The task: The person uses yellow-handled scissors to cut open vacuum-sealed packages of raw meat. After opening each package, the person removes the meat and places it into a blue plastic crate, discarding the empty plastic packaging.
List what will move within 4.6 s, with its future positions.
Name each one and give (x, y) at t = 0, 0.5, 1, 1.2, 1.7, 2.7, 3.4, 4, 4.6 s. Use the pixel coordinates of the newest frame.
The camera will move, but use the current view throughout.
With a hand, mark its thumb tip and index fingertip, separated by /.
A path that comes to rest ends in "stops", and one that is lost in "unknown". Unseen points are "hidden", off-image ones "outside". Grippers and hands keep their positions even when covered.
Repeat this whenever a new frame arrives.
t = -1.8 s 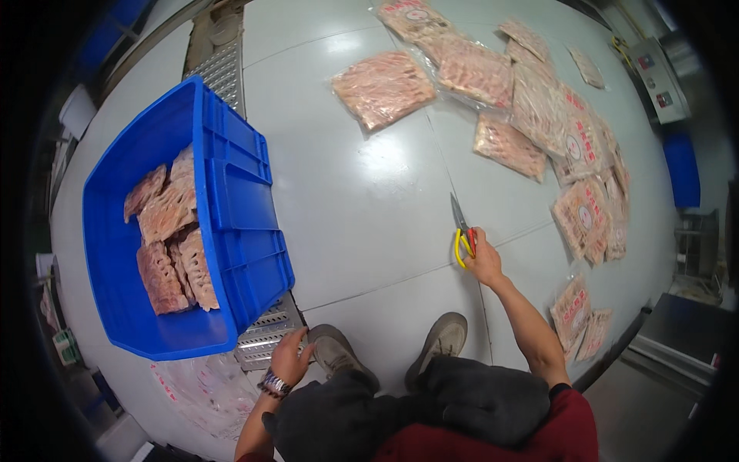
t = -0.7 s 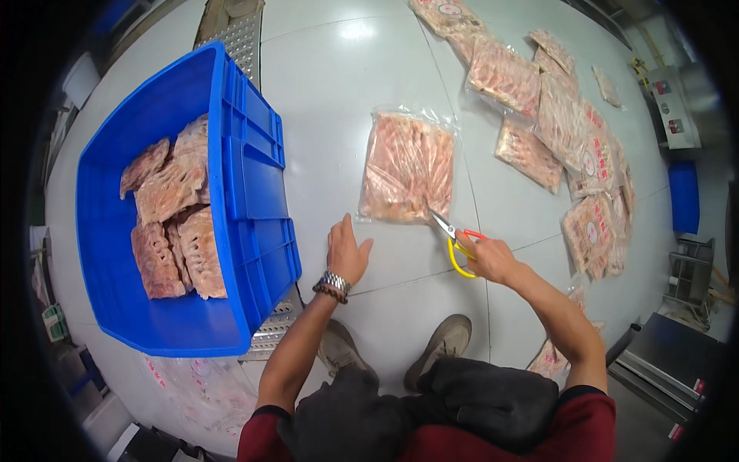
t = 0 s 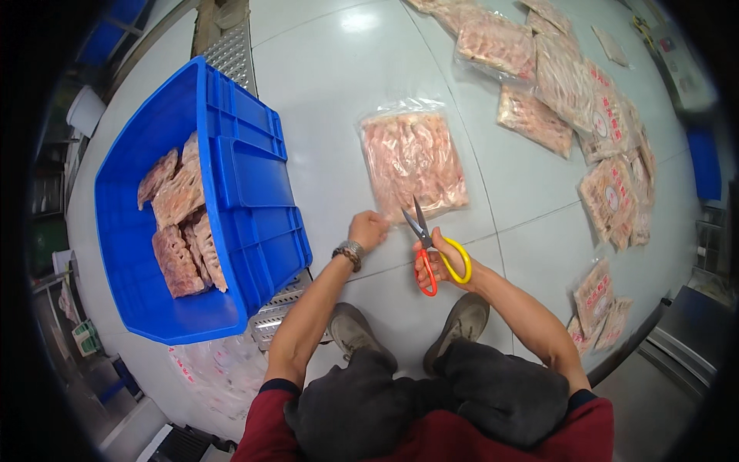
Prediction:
yellow and red handled scissors: (427, 243) (432, 256) (443, 218) (459, 238) (426, 247) (457, 258) (471, 293) (445, 258) (483, 246)
pink slab of raw meat: (413, 163) (415, 174) (412, 236) (411, 238) (415, 234) (422, 235) (412, 233) (410, 236) (400, 244)
left hand: (386, 224)/(383, 225) (409, 244)/(405, 247) (402, 296)/(397, 298) (367, 281)/(363, 276) (394, 241)/(384, 227) (393, 239)/(392, 212) (419, 270)/(411, 264) (417, 274)/(408, 271) (423, 280)/(415, 283)
right hand: (436, 227)/(417, 253) (430, 252)/(424, 266) (450, 199)/(435, 225) (458, 228)/(446, 251) (419, 256)/(424, 252) (457, 258)/(451, 271) (468, 295)/(466, 303) (439, 264)/(440, 251) (440, 265)/(426, 244)

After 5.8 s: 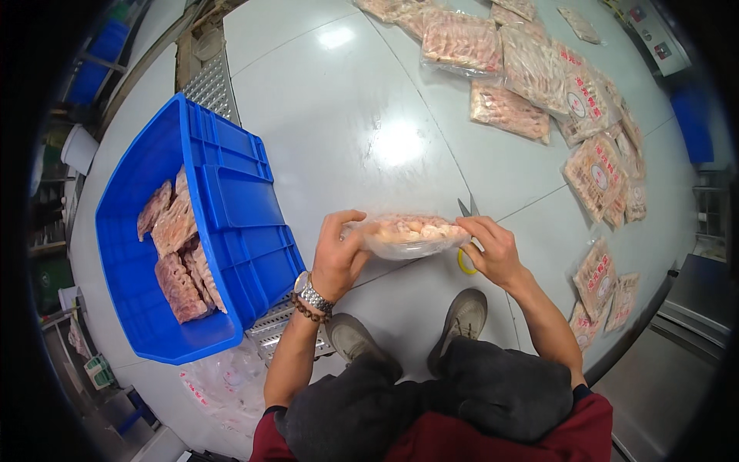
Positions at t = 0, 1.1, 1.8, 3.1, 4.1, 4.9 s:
yellow and red handled scissors: (468, 225) (468, 225) (468, 225) (468, 225) (468, 225) (475, 238)
pink slab of raw meat: (408, 233) (324, 259) (330, 244) (361, 273) (191, 281) (191, 281)
clear plastic bag: hidden hidden (275, 314) (293, 294) (276, 349) (227, 377)
left hand: (366, 247)/(374, 225) (360, 240)/(344, 217) (330, 233)/(332, 222) (364, 237)/(376, 238) (266, 360)/(265, 359) (323, 345)/(315, 336)
right hand: (466, 240)/(462, 221) (430, 244)/(417, 231) (410, 229)/(409, 220) (452, 248)/(452, 225) (300, 224)/(292, 203) (481, 253)/(485, 228)

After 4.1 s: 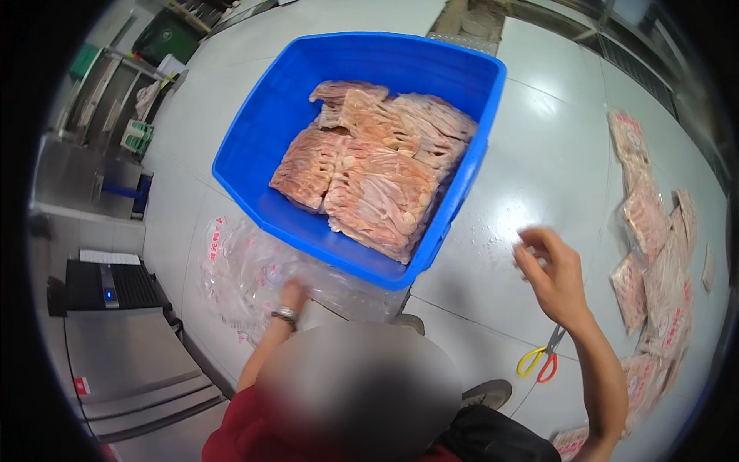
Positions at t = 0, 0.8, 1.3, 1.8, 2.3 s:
yellow and red handled scissors: (545, 352) (540, 352) (611, 392) (597, 392) (520, 350)
clear plastic bag: (335, 291) (311, 290) stops
meat package with red label: (639, 383) (639, 383) (639, 383) (628, 372) (551, 315)
left hand: (304, 285)/(303, 283) (380, 327)/(382, 315) (471, 321)/(479, 315) (472, 331)/(478, 325) (469, 312)/(473, 280)
right hand: (521, 258)/(525, 239) (530, 365)/(548, 351) (601, 388)/(611, 386) (591, 395)/(592, 393) (507, 356)/(512, 342)

